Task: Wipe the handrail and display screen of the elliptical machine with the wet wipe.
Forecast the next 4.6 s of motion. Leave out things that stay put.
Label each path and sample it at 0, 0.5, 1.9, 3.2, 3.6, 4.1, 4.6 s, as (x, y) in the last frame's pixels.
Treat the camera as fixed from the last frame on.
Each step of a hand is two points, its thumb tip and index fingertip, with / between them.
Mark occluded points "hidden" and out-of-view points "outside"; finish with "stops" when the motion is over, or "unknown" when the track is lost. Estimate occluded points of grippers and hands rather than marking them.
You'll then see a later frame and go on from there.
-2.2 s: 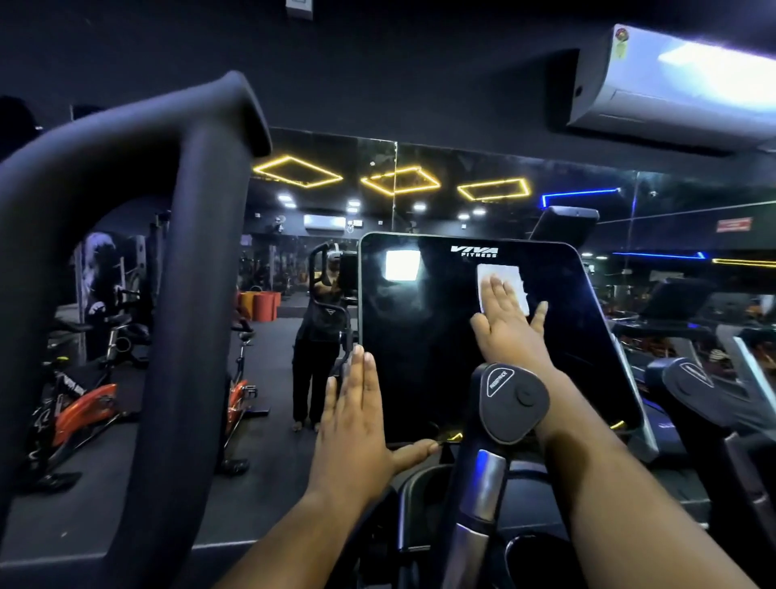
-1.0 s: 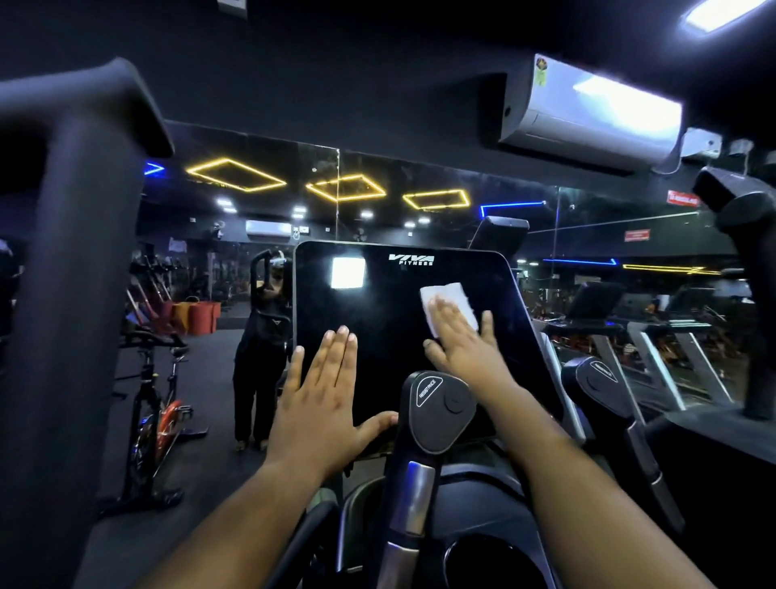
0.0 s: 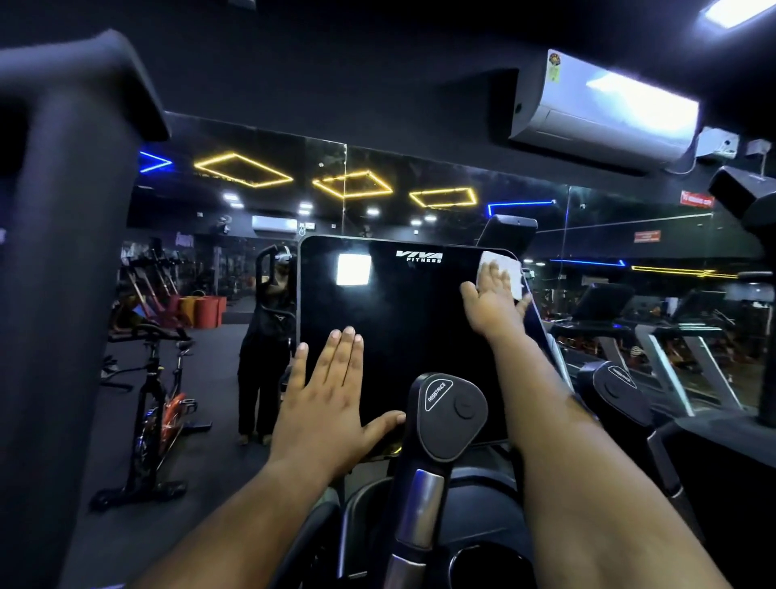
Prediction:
white wet wipe: (501, 273) (417, 261) (394, 361) (510, 362) (504, 320) (492, 333) (387, 317)
left hand: (396, 400)/(352, 339) (394, 398)/(352, 337) (384, 428)/(335, 360) (399, 441)/(366, 394) (398, 437)/(370, 389) (396, 444)/(358, 380) (385, 455)/(305, 373)
right hand: (469, 287)/(488, 265) (394, 290)/(404, 256) (393, 396)/(386, 346) (478, 390)/(500, 355) (481, 340)/(500, 312) (465, 368)/(484, 326) (364, 359)/(369, 315)

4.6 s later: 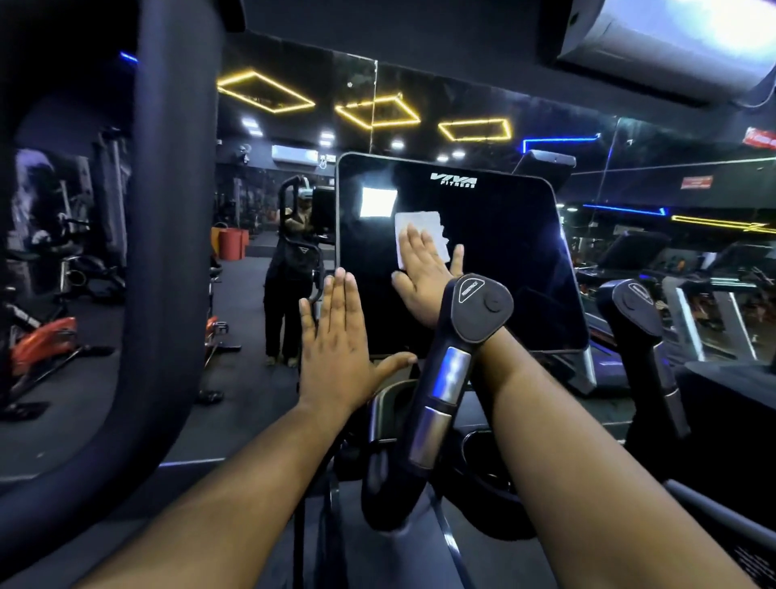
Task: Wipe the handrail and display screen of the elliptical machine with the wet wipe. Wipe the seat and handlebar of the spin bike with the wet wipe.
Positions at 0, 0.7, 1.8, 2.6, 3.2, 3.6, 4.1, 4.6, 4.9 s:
white wet wipe: (420, 236) (436, 300) (366, 269) (474, 438) outside hidden hidden hidden hidden
left hand: (414, 349)/(345, 279) (401, 377)/(341, 293) (382, 364)/(327, 288) (353, 474)/(323, 387) outside unknown
right hand: (397, 273)/(402, 234) (432, 355)/(430, 314) (369, 312)/(349, 269) (490, 437)/(480, 423) outside unknown

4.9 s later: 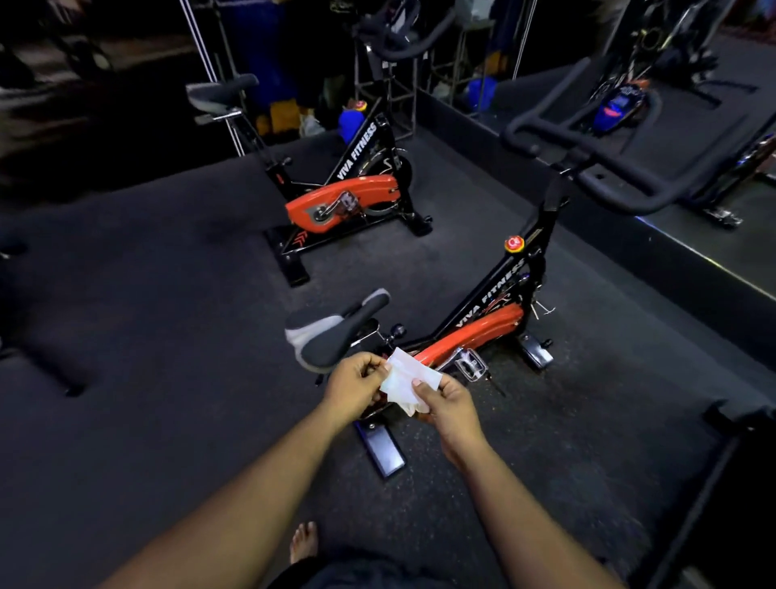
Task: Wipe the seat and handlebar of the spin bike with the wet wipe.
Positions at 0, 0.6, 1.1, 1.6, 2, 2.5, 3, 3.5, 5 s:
white wet wipe: (410, 380) (328, 337) (323, 350) (320, 328) (304, 320) (336, 322) (355, 307) (375, 293) (319, 320)
left hand: (386, 368)/(387, 372) (297, 352)/(292, 343) (306, 359)/(296, 314) (284, 333)/(299, 309) (273, 329)/(292, 301) (290, 332)/(310, 307) (305, 351)/(328, 307) (304, 352)/(332, 305) (274, 352)/(302, 307)
right hand: (413, 385)/(410, 378) (332, 338)/(334, 343) (302, 378)/(317, 359) (269, 357)/(315, 333) (256, 350)/(300, 323) (290, 335)/(341, 325) (321, 304)/(368, 312) (333, 292)/(385, 297) (259, 344)/(315, 322)

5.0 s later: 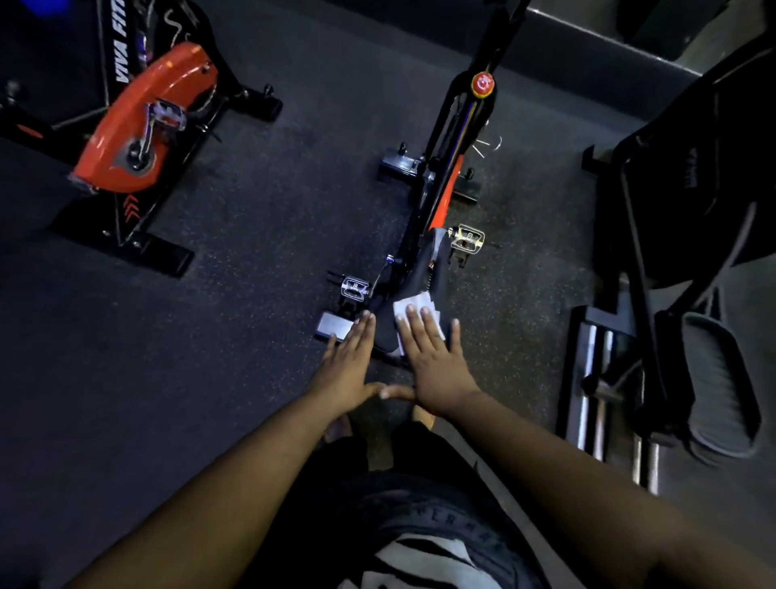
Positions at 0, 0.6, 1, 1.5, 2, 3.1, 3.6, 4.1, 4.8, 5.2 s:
white wet wipe: (416, 316) (451, 334) (446, 322) (456, 333) (437, 334) (418, 259) (419, 236) (352, 160) (333, 35) outside
left hand: (388, 386)/(369, 314) (425, 364)/(404, 302) (429, 362)/(406, 299) (428, 364)/(406, 300) (398, 371)/(385, 309) (385, 355)/(367, 294) (420, 251)/(408, 251) (350, 159)/(358, 167) (315, 24)/(314, 14) outside
right hand: (381, 395)/(403, 320) (442, 349)/(444, 328) (441, 337)/(451, 307) (444, 356)/(453, 321) (399, 374)/(423, 332) (393, 319)/(398, 258) (408, 266)/(412, 219) (344, 182)/(379, 138) (343, 35)/(339, 25) outside

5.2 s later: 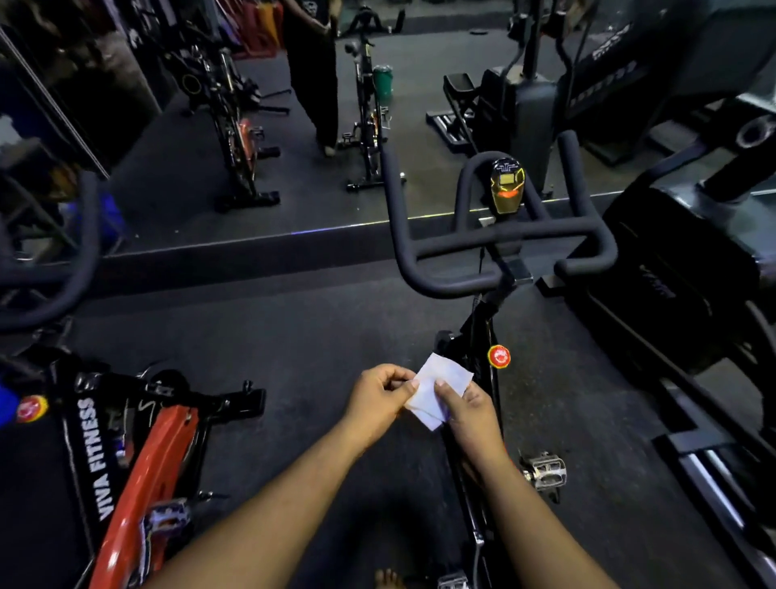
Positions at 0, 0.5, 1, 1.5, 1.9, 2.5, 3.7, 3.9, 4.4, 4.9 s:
white wet wipe: (436, 389) (410, 241) (402, 249) (409, 190) (404, 187) (391, 192) (394, 166) (392, 176) (392, 182) (395, 200)
left hand: (413, 384)/(416, 383) (383, 273)/(386, 274) (367, 234)/(370, 237) (382, 204)/(378, 198) (372, 196)/(370, 192) (366, 181)/(369, 182) (377, 180)/(380, 152) (374, 179)/(380, 153) (370, 181)/(381, 153) (385, 188)/(380, 154)
right hand: (440, 385)/(430, 379) (417, 250)/(406, 233) (383, 266)/(406, 230) (413, 202)/(416, 195) (391, 201)/(395, 209) (403, 206)/(392, 184) (395, 192)/(385, 167) (398, 202)/(381, 176) (400, 207)/(382, 183) (399, 227)/(387, 200)

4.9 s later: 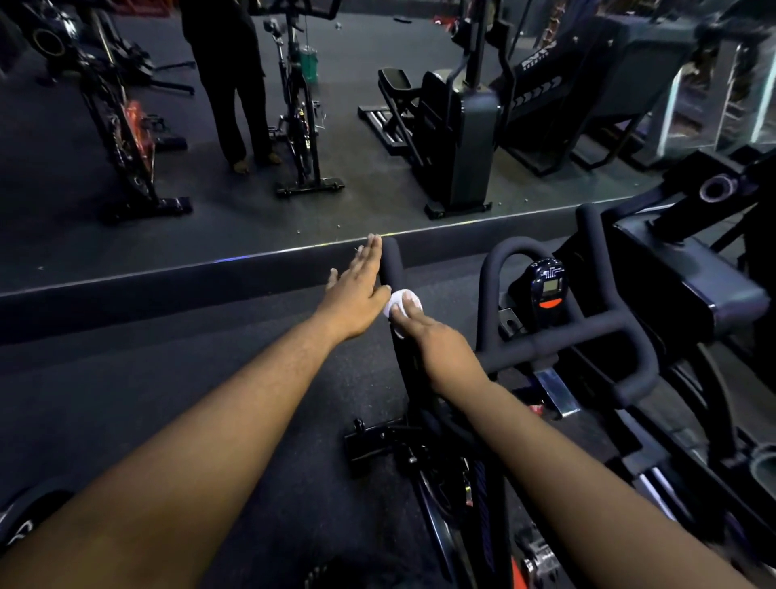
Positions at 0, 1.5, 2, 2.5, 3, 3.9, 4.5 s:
white wet wipe: (403, 306) (442, 382) (452, 433) (481, 443) (527, 425) (517, 426) (550, 414)
left hand: (385, 286)/(375, 235) (426, 347)/(430, 321) (427, 350)/(428, 322) (432, 361)/(432, 345) (432, 361)/(428, 349) (431, 359)/(434, 341) (432, 360)/(436, 340)
right hand: (412, 346)/(390, 305) (462, 428)/(443, 392) (459, 465)/(451, 423) (474, 467)/(479, 434) (473, 456)/(508, 421) (476, 448)/(495, 414) (477, 452)/(521, 411)

